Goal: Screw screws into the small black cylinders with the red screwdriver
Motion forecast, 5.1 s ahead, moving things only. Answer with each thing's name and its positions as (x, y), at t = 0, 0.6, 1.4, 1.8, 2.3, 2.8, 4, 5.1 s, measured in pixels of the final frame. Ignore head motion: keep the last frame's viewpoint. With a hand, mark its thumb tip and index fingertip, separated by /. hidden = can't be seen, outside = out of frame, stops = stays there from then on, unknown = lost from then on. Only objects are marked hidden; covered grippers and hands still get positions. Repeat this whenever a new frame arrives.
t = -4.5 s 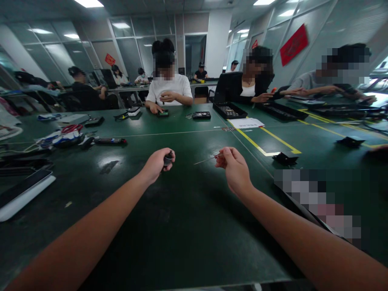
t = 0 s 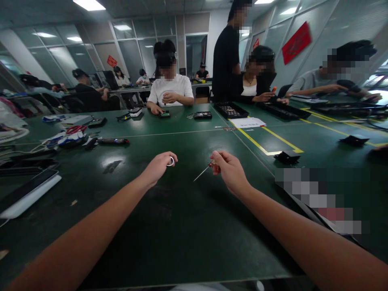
small black cylinder: (170, 162) (183, 167) stops
left hand: (171, 162)/(177, 163) (187, 171)/(190, 163) (187, 170)/(190, 158) (188, 171)/(192, 161) stops
right hand: (212, 152)/(209, 159) (209, 155)/(205, 158) (205, 162)/(201, 160) (208, 159)/(202, 159) (207, 161)/(203, 156) (205, 164)/(203, 159) (208, 161)/(204, 162) (208, 159)/(206, 160)

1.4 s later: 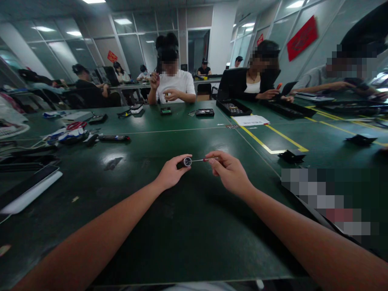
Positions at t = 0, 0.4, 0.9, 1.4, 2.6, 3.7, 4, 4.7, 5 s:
right hand: (208, 160)/(205, 158) (211, 157)/(205, 157) (211, 159)/(206, 153) (208, 162)/(206, 157) (211, 159)/(207, 159) (211, 157)/(209, 158) (213, 157)/(209, 155) (220, 148)/(218, 155) (217, 150)/(214, 155)

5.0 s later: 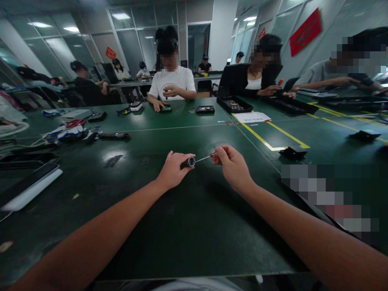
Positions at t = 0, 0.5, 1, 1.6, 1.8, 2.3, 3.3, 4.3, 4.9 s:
right hand: (217, 147)/(214, 152) (211, 154)/(208, 155) (213, 153)/(210, 155) (210, 156)/(208, 156) (210, 155)/(208, 156) (210, 154)/(208, 156) (210, 155)/(207, 156) (215, 151)/(213, 153) (216, 151)/(214, 153)

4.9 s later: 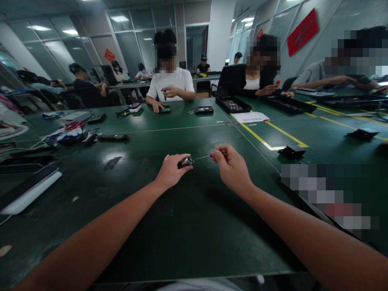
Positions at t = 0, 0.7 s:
small round metal insert: (191, 161) (204, 166)
left hand: (191, 167)/(190, 156) (188, 157)/(187, 146)

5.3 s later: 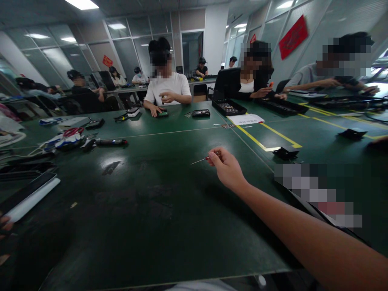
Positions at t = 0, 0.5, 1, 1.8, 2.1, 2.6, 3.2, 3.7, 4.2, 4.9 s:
small black cylinder: hidden hidden (163, 153) (183, 160) (184, 161) (186, 163) stops

